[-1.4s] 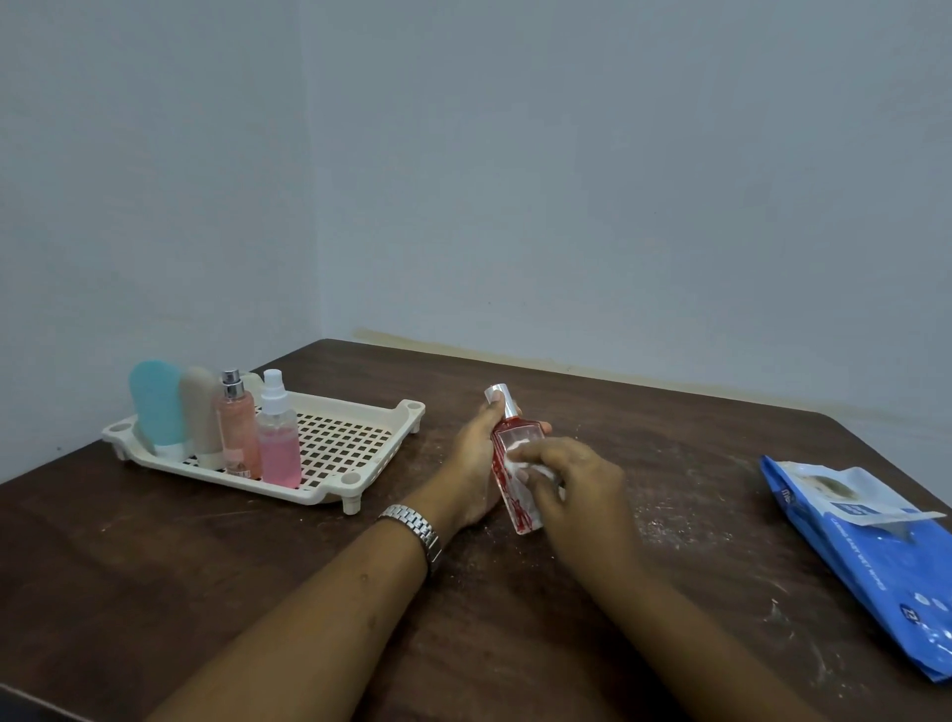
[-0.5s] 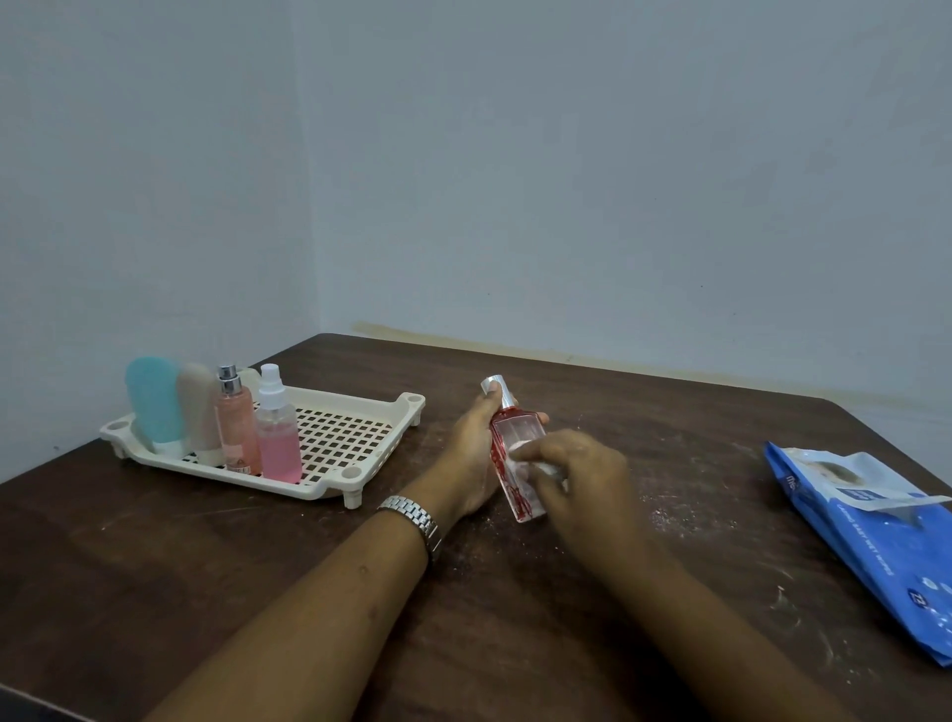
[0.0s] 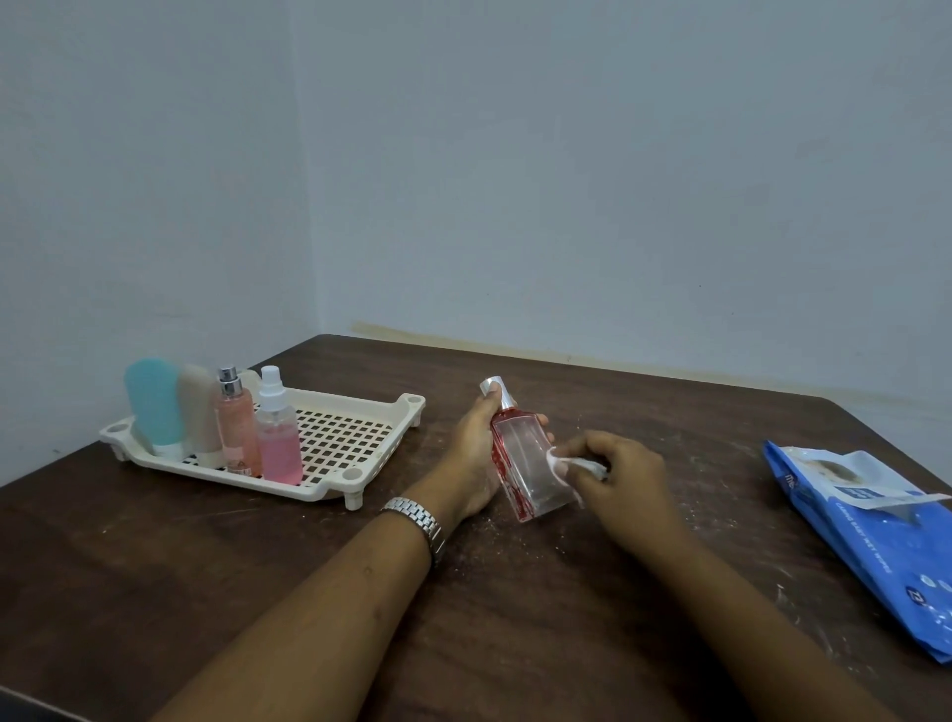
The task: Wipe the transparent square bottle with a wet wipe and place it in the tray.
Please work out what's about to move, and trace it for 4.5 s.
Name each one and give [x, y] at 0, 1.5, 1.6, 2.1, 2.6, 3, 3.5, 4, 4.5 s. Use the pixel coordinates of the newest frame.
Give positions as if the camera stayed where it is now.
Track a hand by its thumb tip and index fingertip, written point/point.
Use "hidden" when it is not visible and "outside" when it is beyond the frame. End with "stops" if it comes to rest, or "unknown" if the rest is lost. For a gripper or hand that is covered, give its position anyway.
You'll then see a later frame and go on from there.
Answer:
transparent square perfume bottle with red trim: [525, 459] [500, 449] [504, 450] [495, 446] [501, 448] [494, 443] [491, 436] [481, 419] [498, 425]
white wet wipe: [567, 466] [532, 476] [559, 486] [533, 492] [558, 491] [512, 503] [555, 476] [514, 496] [569, 458]
left hand: [497, 384]/[542, 424] [461, 367]/[516, 420] [462, 369]/[515, 417] [452, 366]/[501, 411] [453, 366]/[482, 397] [452, 365]/[491, 405] [441, 361]/[493, 397] [411, 350]/[481, 376] [442, 345]/[505, 377]
right hand: [554, 460]/[552, 458] [523, 480]/[516, 469] [546, 476]/[540, 467] [516, 480]/[509, 473] [546, 471]/[542, 476] [496, 491]/[488, 484] [553, 457]/[546, 455] [506, 475]/[524, 464] [571, 438]/[569, 426]

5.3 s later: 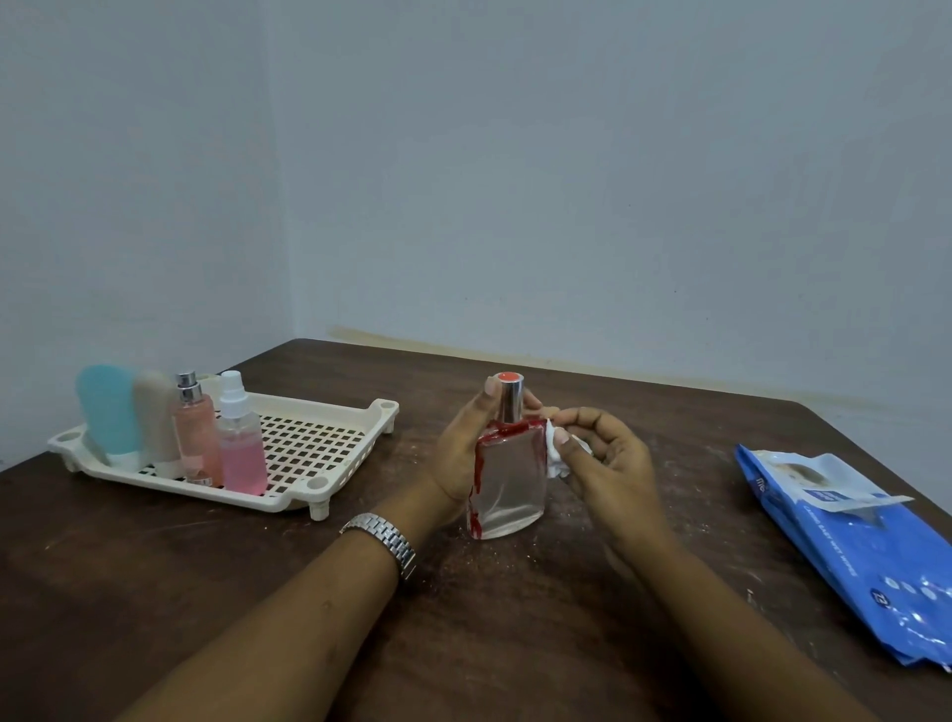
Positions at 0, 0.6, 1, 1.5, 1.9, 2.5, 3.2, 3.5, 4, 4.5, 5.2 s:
transparent square perfume bottle with red trim: [509, 467] [513, 473] [515, 473] [515, 471] [512, 471] [493, 477] [503, 477] [501, 476] [503, 476] [502, 474] [488, 476]
white wet wipe: [558, 451] [556, 435] [565, 440] [567, 443] [555, 499] [510, 440] [559, 375] [522, 392] [549, 373] [573, 404] [502, 459]
left hand: [516, 385]/[541, 410] [528, 394]/[556, 407] [533, 394]/[564, 417] [527, 395]/[567, 417] [521, 389]/[559, 425] [494, 366]/[535, 425] [543, 431]/[542, 436] [536, 415]/[547, 434] [545, 431]/[560, 431] [552, 412]/[563, 403] [509, 360]/[560, 423]
right hand: [557, 430]/[552, 421] [541, 425]/[538, 417] [557, 421]/[558, 420] [563, 422]/[559, 418] [551, 473]/[555, 463] [501, 442]/[491, 423] [554, 374]/[549, 346] [510, 397]/[499, 375] [536, 381]/[522, 354] [550, 390]/[545, 379] [488, 471]/[476, 454]

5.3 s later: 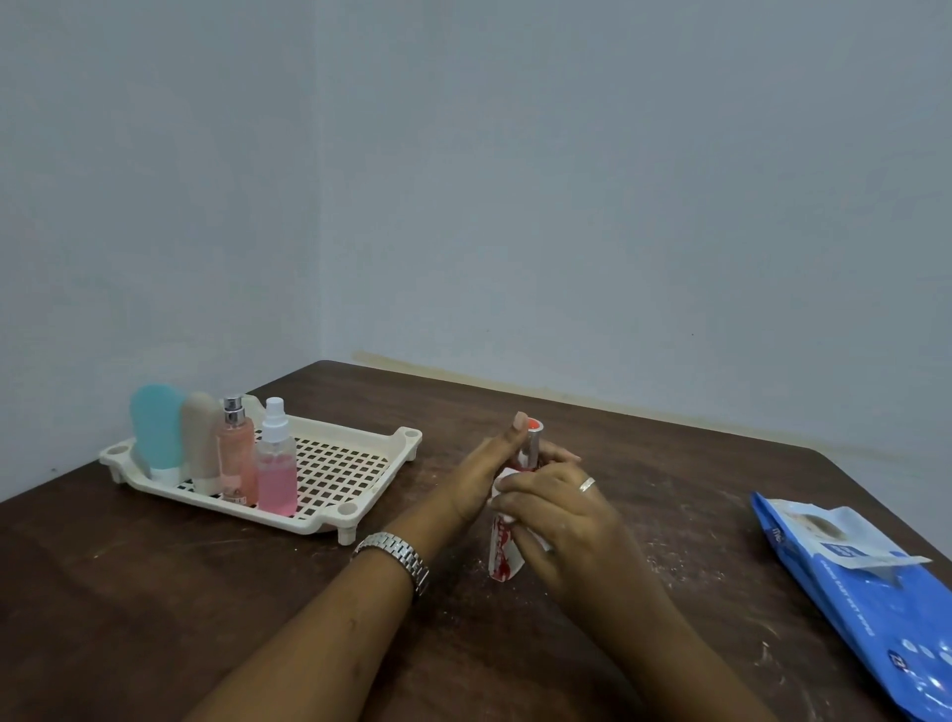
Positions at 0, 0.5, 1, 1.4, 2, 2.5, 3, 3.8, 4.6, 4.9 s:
transparent square perfume bottle with red trim: [509, 514] [514, 512] [515, 514] [514, 514] [515, 516] [516, 514] [501, 489] [485, 473] [498, 465] [479, 452]
white wet wipe: [512, 491] [549, 487] [560, 482] [558, 490] [570, 495] [553, 526] [515, 486] [540, 509] [552, 526] [535, 516]
left hand: [539, 409]/[575, 462] [537, 415]/[578, 450] [562, 434]/[570, 408] [566, 443]/[577, 429] [562, 464]/[572, 421] [558, 474]/[584, 433] [518, 429]/[512, 456] [483, 415]/[488, 445] [475, 402]/[495, 441] [448, 394]/[476, 427]
right hand: [510, 511]/[494, 500] [533, 488]/[528, 473] [496, 518]/[535, 423] [493, 514]/[538, 450] [531, 477]/[534, 455] [549, 501]/[530, 496] [513, 489]/[503, 476] [533, 517]/[541, 512] [546, 508]/[558, 504] [542, 489]/[536, 478]

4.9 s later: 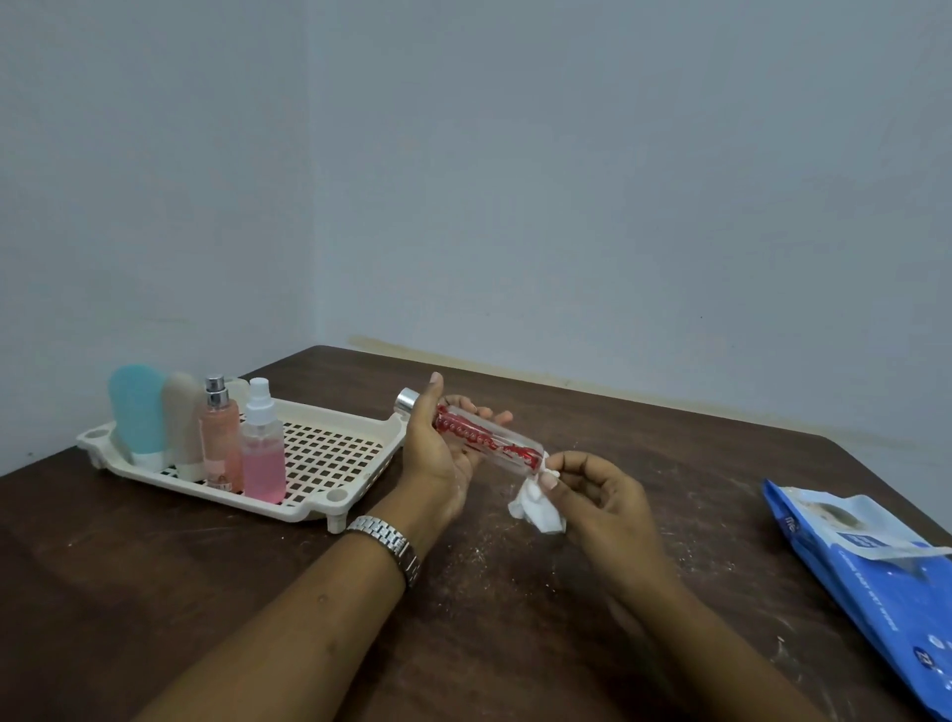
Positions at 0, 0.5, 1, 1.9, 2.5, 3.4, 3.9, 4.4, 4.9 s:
transparent square perfume bottle with red trim: [478, 436] [497, 453] [534, 499] [475, 439] [510, 457] [494, 461] [517, 470] [510, 476] [505, 484]
white wet wipe: [535, 503] [566, 489] [583, 492] [539, 503] [583, 500] [539, 476] [545, 502] [542, 484] [517, 470]
left hand: [445, 376]/[474, 411] [483, 385]/[514, 413] [535, 422]/[588, 437] [440, 398]/[468, 394] [473, 402]/[520, 404] [481, 410]/[501, 407] [503, 412]/[524, 415] [501, 418]/[525, 421] [507, 431]/[532, 421]
right hand: [544, 475]/[538, 464] [567, 475]/[563, 462] [578, 472]/[549, 459] [547, 481]/[533, 472] [577, 472]/[571, 464] [532, 482]/[516, 470] [558, 472]/[542, 468] [529, 474]/[516, 444] [524, 478]/[511, 427]

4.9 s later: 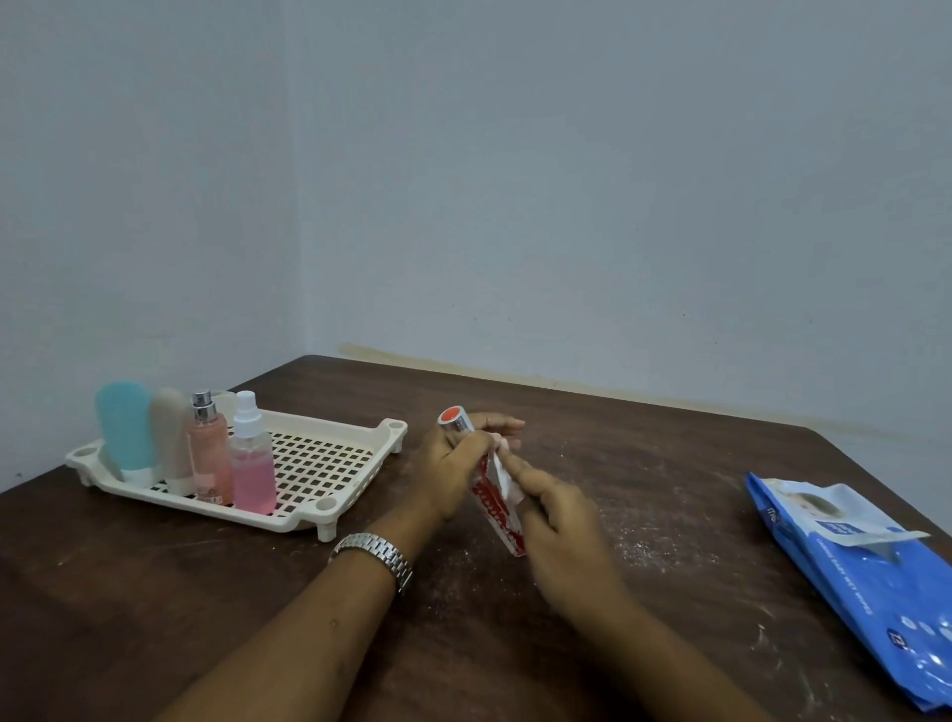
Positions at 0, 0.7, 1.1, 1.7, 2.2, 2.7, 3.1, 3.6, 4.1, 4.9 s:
transparent square perfume bottle with red trim: [494, 487] [492, 482] [492, 468] [504, 450] [513, 466] [532, 477] [483, 447] [475, 438] [476, 431] [506, 448]
white wet wipe: [504, 472] [516, 485] [537, 481] [550, 469] [518, 439] [548, 436] [517, 464] [519, 473] [495, 521] [562, 474]
left hand: [494, 435]/[519, 424] [487, 425]/[504, 434] [481, 403]/[496, 436] [514, 395]/[515, 417] [464, 385]/[536, 406] [491, 398]/[563, 426] [425, 376]/[501, 401] [407, 375]/[493, 399] [413, 372]/[488, 398] [477, 385]/[527, 407]
right hand: [512, 479]/[498, 430] [517, 484]/[503, 442] [518, 489]/[516, 437] [541, 466]/[540, 440] [511, 488]/[491, 426] [559, 467]/[540, 419] [526, 488]/[510, 449] [525, 495]/[508, 486] [484, 505]/[488, 498] [569, 459]/[551, 444]

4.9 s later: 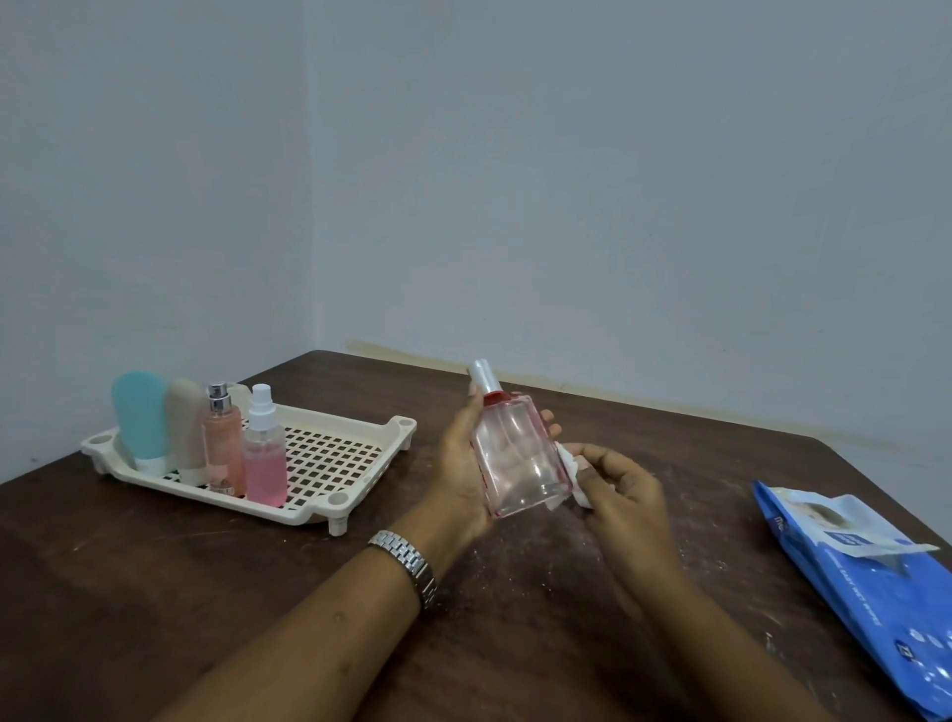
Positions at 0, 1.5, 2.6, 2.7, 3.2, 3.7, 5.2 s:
transparent square perfume bottle with red trim: [515, 448] [504, 457] [515, 471] [513, 472] [516, 472] stops
white wet wipe: [570, 476] [541, 523] [585, 496] [584, 497] [584, 484] [536, 418] [530, 434]
left hand: [488, 386]/[537, 409] [487, 395]/[487, 403] [519, 431]/[532, 421] [518, 430]/[531, 420] [544, 445]/[533, 408] [544, 454]/[539, 408] [544, 460]/[523, 395]
right hand: [578, 462]/[560, 446] [544, 505]/[532, 498] [592, 480]/[604, 450] [592, 479]/[604, 450] [586, 467]/[596, 450] [526, 436]/[535, 405] [516, 424]/[519, 387]

